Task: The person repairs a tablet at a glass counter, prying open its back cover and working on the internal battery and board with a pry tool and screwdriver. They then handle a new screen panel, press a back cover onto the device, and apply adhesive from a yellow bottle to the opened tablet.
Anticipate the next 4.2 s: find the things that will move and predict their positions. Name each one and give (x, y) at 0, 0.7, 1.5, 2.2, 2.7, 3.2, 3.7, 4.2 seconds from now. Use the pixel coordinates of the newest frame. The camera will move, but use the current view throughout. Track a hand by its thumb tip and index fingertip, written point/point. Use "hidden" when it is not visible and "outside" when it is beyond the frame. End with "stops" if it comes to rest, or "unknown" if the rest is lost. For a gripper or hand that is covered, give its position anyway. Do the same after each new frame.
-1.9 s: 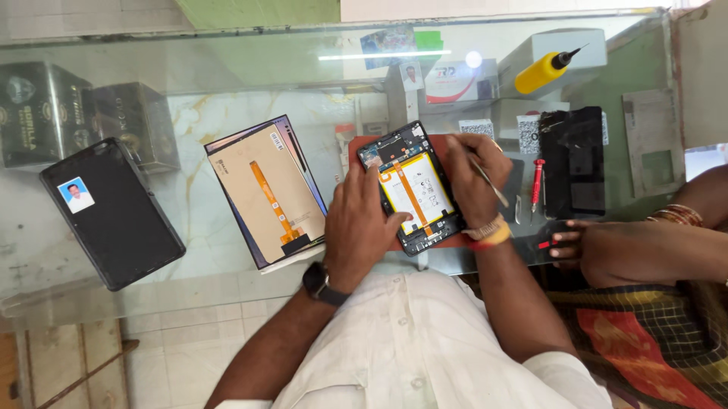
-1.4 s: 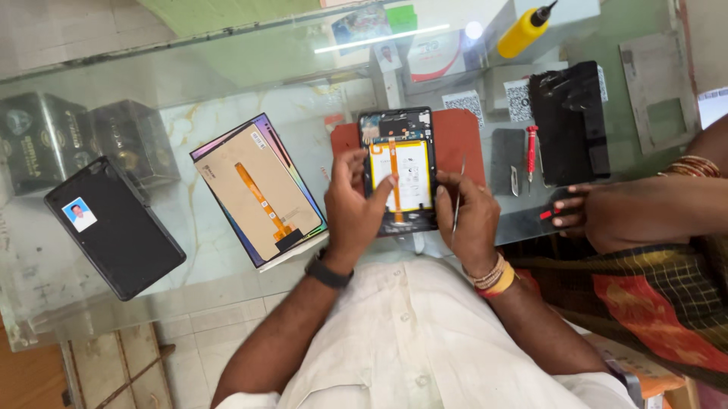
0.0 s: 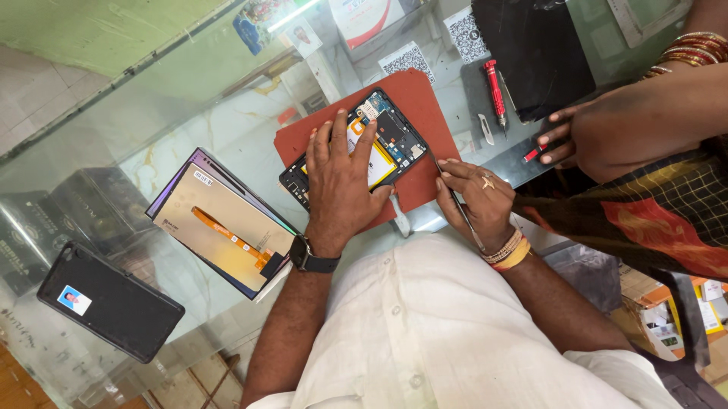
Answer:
metal pry tool: (458, 206) (454, 205) (441, 197) (430, 181) stops
right hand: (441, 180)/(446, 177) (439, 179)/(447, 185) (424, 171)/(434, 177) (413, 157)/(423, 163) stops

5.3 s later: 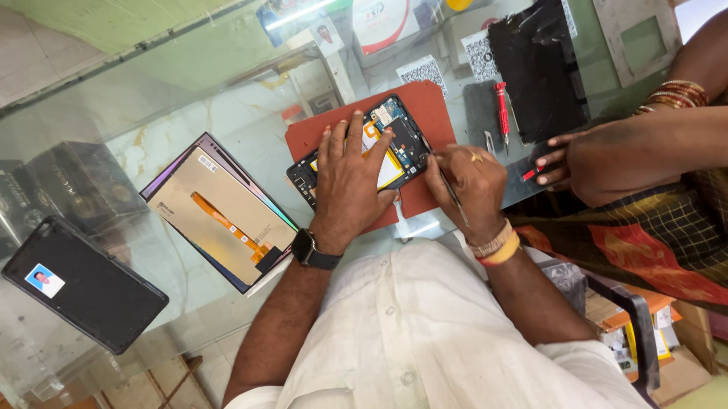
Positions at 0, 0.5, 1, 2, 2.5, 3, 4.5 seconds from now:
metal pry tool: (449, 187) (448, 189) (444, 181) (439, 172) (462, 182) (457, 212) (453, 174)
left hand: (395, 196)/(389, 130) (394, 196)/(389, 130) (394, 196)/(389, 130) (394, 198)/(389, 132) (400, 186)/(388, 131) (364, 134)/(369, 144) (402, 192)/(384, 124)
right hand: (430, 157)/(437, 163) (429, 157)/(438, 165) (425, 153)/(433, 157) (421, 149)/(432, 157) (445, 159)/(449, 160) (433, 191)/(444, 193) (439, 157)/(440, 153)

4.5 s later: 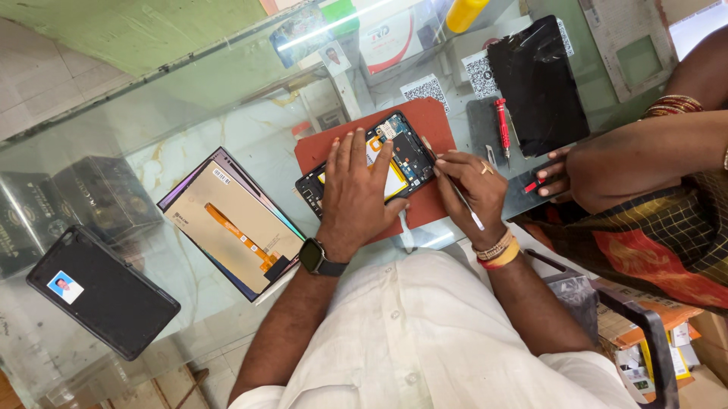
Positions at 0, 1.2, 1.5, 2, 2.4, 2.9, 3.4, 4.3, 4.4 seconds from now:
opened tablet with exposed battery: (366, 174) (363, 175) (361, 175) (360, 176) (360, 176) (359, 176) (381, 179) stops
metal pry tool: (454, 185) (433, 181) (426, 181) (423, 176) (420, 170) (419, 166) (460, 199) (454, 202) (455, 204)
left hand: (405, 203)/(388, 139) (402, 206)/(387, 145) (401, 206)/(386, 145) (400, 207)/(385, 145) (401, 206)/(385, 146) (399, 208)/(388, 148) (393, 222)/(426, 165) (393, 214)/(421, 160) (394, 215)/(422, 159)
right hand: (440, 169)/(441, 165) (420, 163)/(424, 160) (414, 159)/(417, 156) (410, 160)/(414, 154) (408, 155)/(410, 149) (407, 151)/(408, 145) (449, 179)/(452, 176) stops

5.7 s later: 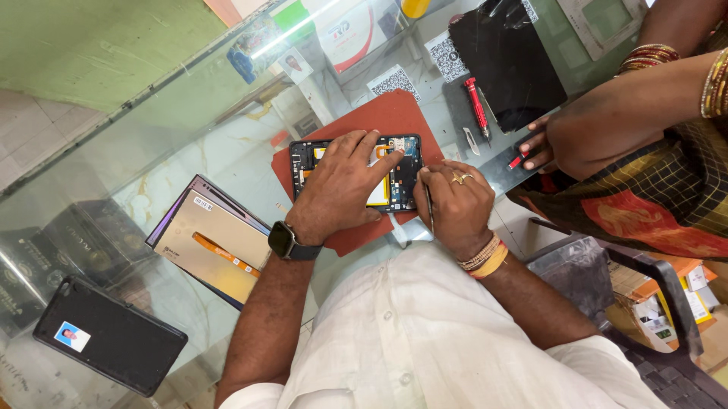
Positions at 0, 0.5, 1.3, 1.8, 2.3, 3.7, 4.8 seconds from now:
metal pry tool: (428, 199) (435, 178) (447, 188) (439, 190) (440, 191) (398, 160) (361, 165)
left hand: (375, 213)/(399, 151) (370, 215)/(398, 156) (320, 161)/(283, 123) (315, 162)/(290, 138) (300, 165)/(291, 137) (297, 163)/(292, 140) (304, 164)/(290, 149)
right hand: (419, 178)/(425, 177) (424, 171)/(425, 166) (427, 176)/(428, 174) (415, 175)/(414, 176) (415, 175)/(417, 175) (372, 155)/(374, 155) (330, 157)/(331, 157)

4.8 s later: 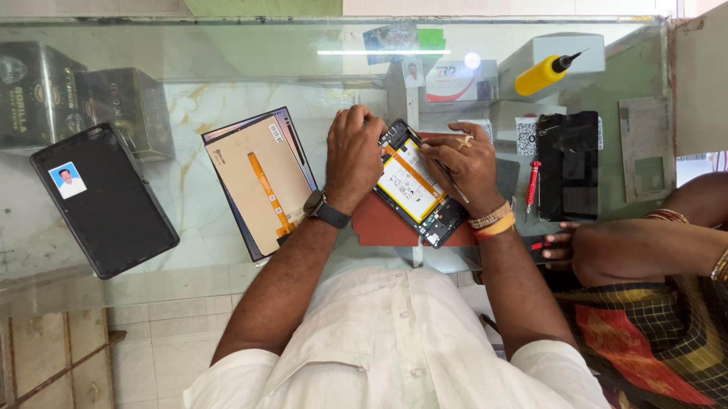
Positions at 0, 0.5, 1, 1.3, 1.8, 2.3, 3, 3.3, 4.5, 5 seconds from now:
opened tablet with exposed battery: (414, 184) (410, 183) (419, 182) (425, 181) (416, 186) (422, 178) (427, 205) stops
metal pry tool: (445, 173) (444, 182) (507, 212) (502, 208) (487, 221) (489, 227) (536, 243) (512, 234) (492, 178) (481, 179)
left hand: (384, 149)/(384, 131) (360, 155)/(357, 142) (364, 177)/(357, 177) (397, 203)/(371, 158) (387, 201)/(365, 168) (415, 199)/(413, 198) (412, 192)/(418, 193) (407, 179)/(418, 160) stops
right hand: (422, 154)/(426, 153) (420, 161)/(423, 157) (490, 197)/(486, 187) (482, 202)/(488, 194) (468, 216)/(475, 215) (471, 216)/(477, 220) (522, 223)/(527, 213) (491, 207)/(498, 202) (475, 162)/(481, 164) (468, 162)/(476, 167)

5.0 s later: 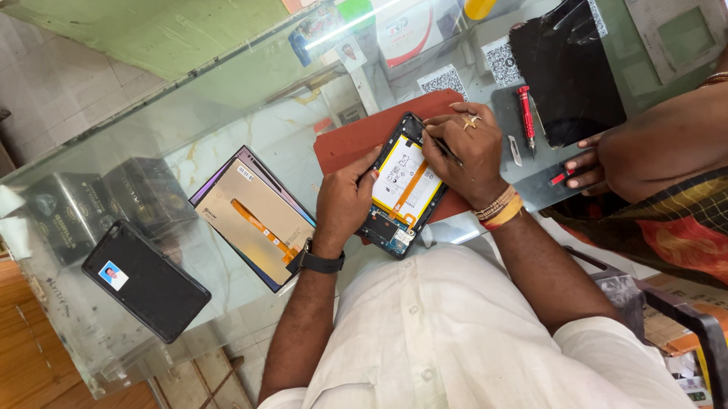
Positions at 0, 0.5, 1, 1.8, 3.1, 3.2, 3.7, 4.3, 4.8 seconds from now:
opened tablet with exposed battery: (405, 185) (407, 184) (406, 185) (404, 185) (404, 174) (401, 168) (399, 184) (402, 181) (415, 168)
metal pry tool: (444, 145) (478, 180) (476, 181) (476, 179) (530, 181) (522, 191) (443, 176) (458, 171) (471, 194)
left hand: (375, 173)/(379, 147) (375, 172)/(378, 145) (374, 171)/(378, 146) (373, 170)/(378, 145) (368, 175)/(372, 164) (376, 181)/(373, 169) (398, 215)/(411, 213) (358, 212)/(342, 193) (375, 231)/(363, 213)
right hand: (423, 133)/(432, 135) (457, 155)/(464, 160) (453, 157)/(459, 160) (455, 159)/(460, 160) (511, 163)/(513, 157) (504, 166)/(497, 150) (416, 237)/(424, 187) (444, 226)/(443, 178) (442, 174)/(429, 156)

